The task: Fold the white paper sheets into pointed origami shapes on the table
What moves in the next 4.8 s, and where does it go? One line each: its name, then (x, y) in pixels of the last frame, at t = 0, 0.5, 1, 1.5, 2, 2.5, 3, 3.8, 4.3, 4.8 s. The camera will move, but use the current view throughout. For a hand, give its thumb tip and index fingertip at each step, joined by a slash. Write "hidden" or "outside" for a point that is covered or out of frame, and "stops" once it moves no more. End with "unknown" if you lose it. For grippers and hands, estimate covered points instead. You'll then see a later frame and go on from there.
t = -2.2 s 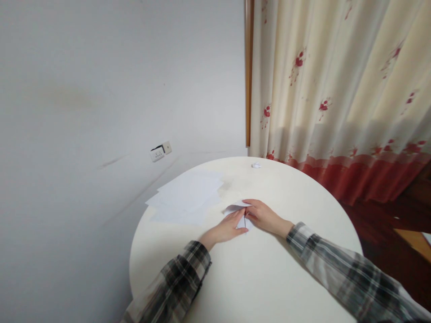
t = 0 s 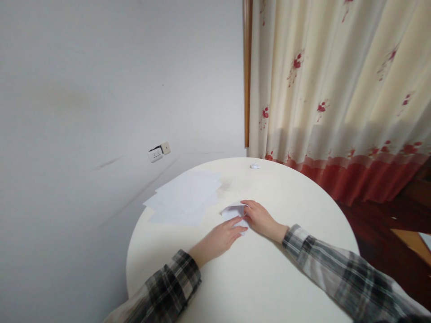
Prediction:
left hand: (240, 234)/(248, 230) (235, 238)/(246, 236) stops

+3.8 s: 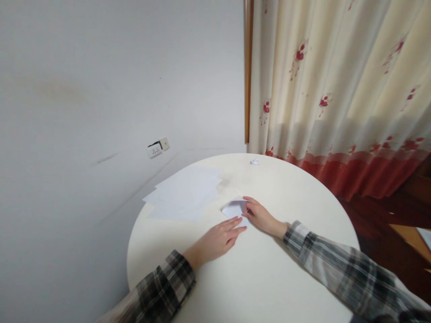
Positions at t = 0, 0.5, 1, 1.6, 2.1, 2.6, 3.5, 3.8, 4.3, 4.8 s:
left hand: (235, 236)/(247, 230) (235, 237)/(248, 230) (236, 236)/(248, 229) (235, 237)/(248, 229) (235, 237)/(248, 231) (235, 238)/(248, 232) (238, 241)/(249, 233) (238, 241)/(249, 231) (245, 234)/(251, 227) (244, 232)/(251, 225)

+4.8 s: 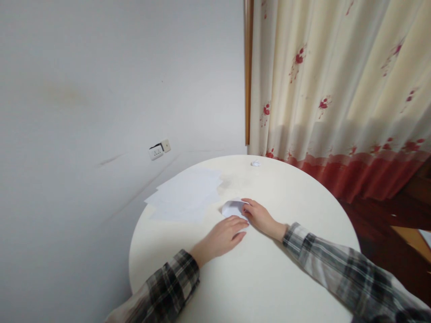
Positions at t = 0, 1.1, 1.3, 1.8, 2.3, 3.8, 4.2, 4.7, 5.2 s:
left hand: (245, 233)/(252, 226) (244, 232)/(250, 221) (244, 232)/(250, 222) (245, 233)/(251, 223) (245, 233)/(251, 223) (244, 237)/(252, 229) (243, 235)/(248, 228) (237, 216)/(240, 210) (238, 212)/(244, 207)
right hand: (246, 213)/(242, 215) (245, 212)/(244, 202) (244, 211)/(243, 201) (244, 209)/(244, 202) (245, 206)/(241, 200) (244, 211)/(238, 203) (245, 211)/(241, 203) stops

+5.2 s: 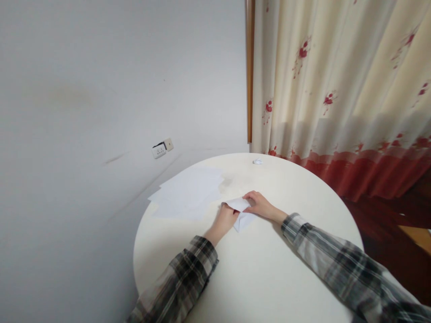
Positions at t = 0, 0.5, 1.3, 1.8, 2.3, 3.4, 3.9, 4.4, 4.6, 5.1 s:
left hand: (239, 208)/(245, 203) (239, 204)/(242, 198) (239, 202)/(240, 199) (238, 204)/(242, 198) (238, 203)/(241, 198) (237, 203)/(241, 201) (238, 203)/(241, 202) (242, 205)/(239, 203) (241, 200)/(236, 200) (243, 192)/(247, 187)
right hand: (244, 211)/(244, 199) (238, 222)/(243, 196) (236, 223)/(244, 195) (239, 217)/(245, 195) (243, 215)/(247, 210) (248, 212)/(245, 206) (248, 208)/(245, 206) (246, 206)/(249, 210) stops

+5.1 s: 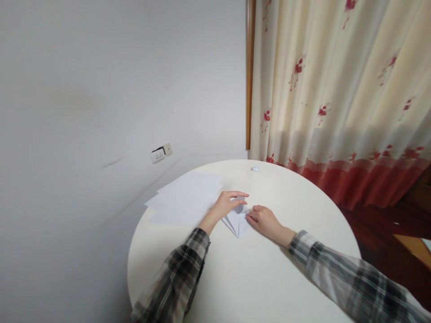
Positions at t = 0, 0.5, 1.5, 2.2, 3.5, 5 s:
folded white origami paper: (238, 218) (237, 220) (238, 220) (240, 226) (243, 233) (245, 233)
left hand: (246, 203)/(249, 198) (239, 211)/(248, 203) (241, 201)/(246, 201) (238, 196)/(242, 194) (243, 194)/(246, 195) (246, 195)/(246, 193)
right hand: (247, 216)/(251, 222) (248, 217)/(251, 222) (245, 212)/(251, 219) (244, 211)/(245, 201) (244, 208)/(238, 203) (243, 208)/(239, 203)

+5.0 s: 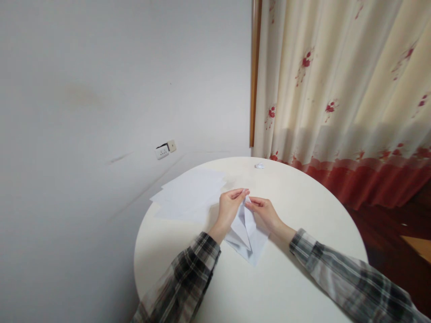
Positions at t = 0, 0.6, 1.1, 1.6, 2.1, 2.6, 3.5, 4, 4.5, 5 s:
right hand: (245, 205)/(241, 200) (245, 204)/(242, 201) (246, 204)/(242, 201) (246, 204)/(243, 202) (245, 205)/(243, 204) (244, 208)/(241, 209) (244, 209)/(244, 212) (245, 208)/(242, 209) (246, 208)/(242, 208) (244, 209)/(251, 196)

